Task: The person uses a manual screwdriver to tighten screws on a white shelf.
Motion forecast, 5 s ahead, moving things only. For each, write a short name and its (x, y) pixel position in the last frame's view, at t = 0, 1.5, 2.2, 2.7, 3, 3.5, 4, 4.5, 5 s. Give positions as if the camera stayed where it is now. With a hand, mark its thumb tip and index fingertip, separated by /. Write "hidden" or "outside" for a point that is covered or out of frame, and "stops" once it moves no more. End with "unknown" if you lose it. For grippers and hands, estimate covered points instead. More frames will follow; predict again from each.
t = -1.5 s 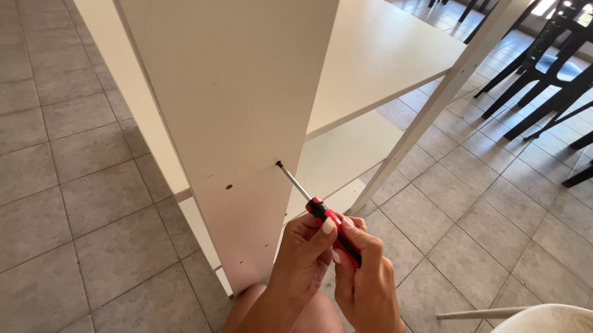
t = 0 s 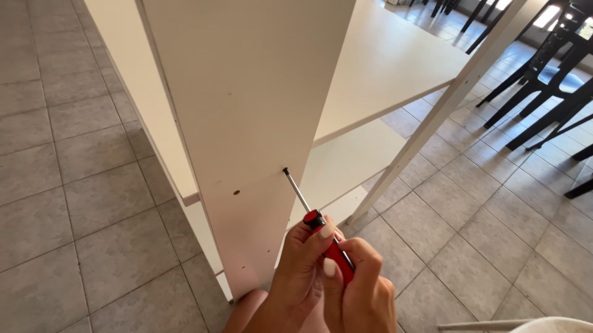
left hand: (333, 226)/(332, 239) (334, 232)/(346, 228) (320, 237)/(340, 232) (341, 228)/(353, 227) (340, 230)/(350, 214) (327, 235)/(345, 213) (336, 223)/(338, 224) (333, 231)/(342, 223) (324, 237)/(343, 224)
right hand: (331, 265)/(347, 247) (359, 258)/(356, 249) (324, 244)/(339, 243) (350, 248)/(343, 249) (347, 254)/(358, 239) (337, 242)/(342, 248) (344, 279)/(360, 246) (351, 258)/(359, 249) (346, 249)/(337, 248)

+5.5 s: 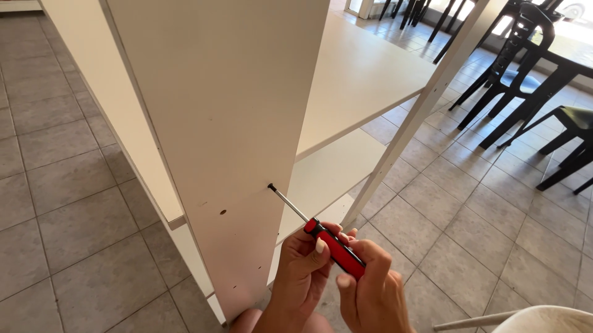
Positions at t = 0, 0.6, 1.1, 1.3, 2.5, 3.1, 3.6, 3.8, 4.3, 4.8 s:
red and black screwdriver: (316, 230) (316, 231) (315, 236) (306, 240) (311, 233) (306, 238) (306, 228) (312, 232) stops
left hand: (325, 244)/(337, 230) (324, 242)/(332, 231) (320, 248)/(331, 242) (299, 259)/(312, 245) (316, 243)/(326, 240) (308, 252)/(317, 242) (302, 230)/(313, 224) (306, 231)/(313, 223) (303, 232)/(309, 221) (328, 241)/(331, 241)
right hand: (344, 275)/(357, 246) (333, 258)/(346, 259) (334, 274)/(347, 262) (316, 275)/(316, 268) (331, 267)/(342, 267) (321, 254)/(333, 241) (321, 238)/(324, 248) (336, 253)/(336, 252) (329, 264)/(336, 256) (326, 264)/(340, 257)

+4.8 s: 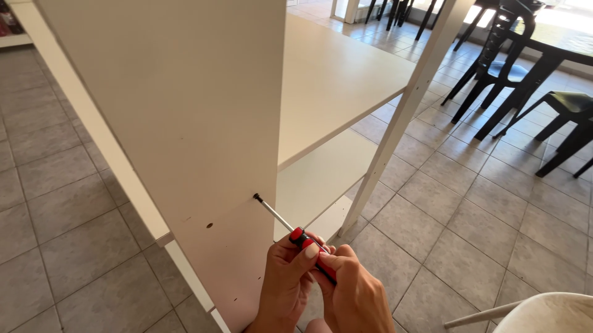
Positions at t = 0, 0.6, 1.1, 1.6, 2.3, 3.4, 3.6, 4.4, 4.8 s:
red and black screwdriver: (299, 238) (300, 240) (302, 241) (297, 240) (290, 245) (300, 240) (299, 240) (302, 240) (286, 247)
left hand: (317, 245)/(321, 245) (299, 259)/(313, 246) (310, 261)/(324, 252) (283, 268)/(317, 246) (295, 272)/(302, 255) (297, 249)/(307, 244) (310, 250)/(315, 254) (302, 254)/(322, 241) (290, 244)/(299, 262)
right hand: (316, 268)/(330, 260) (332, 269)/(336, 261) (323, 274)/(337, 276) (318, 267)/(328, 290) (301, 264)/(308, 286) (317, 272)/(329, 267) (319, 270)/(327, 268) (327, 273)/(337, 259) (292, 291)/(284, 288)

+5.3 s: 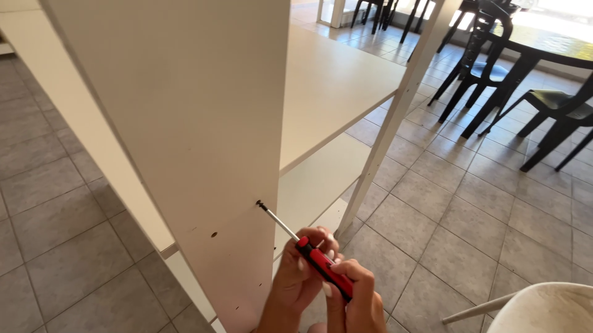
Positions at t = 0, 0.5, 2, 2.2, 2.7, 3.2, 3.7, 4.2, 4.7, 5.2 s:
left hand: (301, 261)/(323, 237) (319, 257)/(330, 246) (298, 263)/(313, 252) (304, 261)/(314, 244) (303, 269)/(326, 251) (314, 256)/(321, 227) (309, 262)/(315, 241) (312, 262)/(318, 239) (317, 261)/(319, 239) (306, 264)/(311, 239)
right hand: (331, 284)/(337, 269) (332, 270)/(329, 263) (330, 282)/(319, 275) (334, 287)/(332, 267) (330, 280)/(325, 277) (325, 275)/(332, 269) (334, 279)/(338, 272) (319, 275)/(320, 267) (341, 274)/(343, 266) (330, 273)/(342, 295)

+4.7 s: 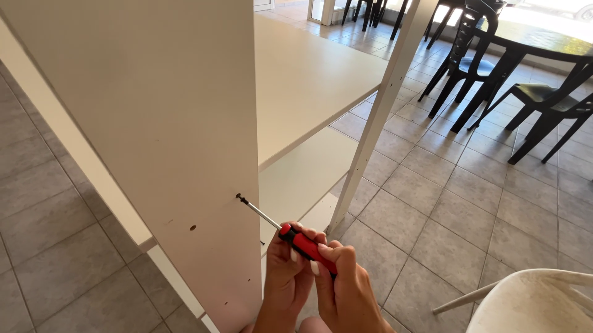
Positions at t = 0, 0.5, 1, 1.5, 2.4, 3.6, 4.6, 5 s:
red and black screwdriver: (289, 234) (282, 239) (286, 240) (288, 235) (280, 243) (276, 244) (286, 242) (285, 244)
left hand: (296, 252)/(298, 231) (284, 256)/(290, 232) (291, 258)/(293, 234) (301, 244)/(305, 235) (288, 265)/(290, 231) (278, 260)/(278, 230) (291, 256)/(294, 234) (288, 264)/(293, 236)
right hand: (320, 265)/(322, 257) (307, 263)/(319, 284) (305, 269)/(297, 260) (316, 261)/(325, 262) (305, 269)/(316, 279) (302, 278)/(297, 285) (302, 273)/(315, 269) (297, 275)/(302, 273)

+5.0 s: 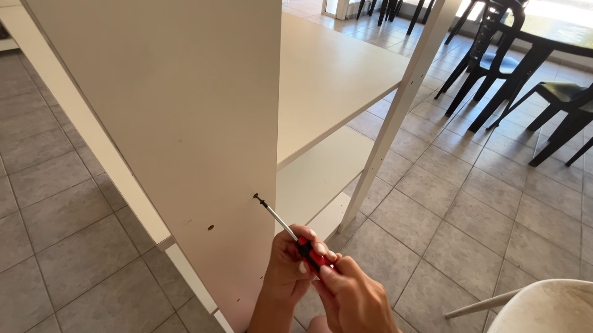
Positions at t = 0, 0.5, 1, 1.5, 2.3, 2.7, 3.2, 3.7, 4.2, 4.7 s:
left hand: (307, 267)/(312, 238) (311, 253)/(313, 243) (300, 269)/(309, 233) (311, 272)/(313, 247) (307, 258)/(313, 240) (303, 265)/(304, 242) (317, 259)/(318, 245) (316, 264)/(316, 235) (305, 266)/(320, 236) (324, 253)/(329, 241)
right hand: (315, 278)/(320, 275) (319, 281)/(320, 274) (337, 324)/(315, 290) (352, 319)/(323, 294) (328, 291)/(331, 259) (321, 298)/(316, 270) (324, 283)/(324, 260) (341, 298)/(341, 265) (329, 278)/(329, 269) (337, 267)/(340, 258)

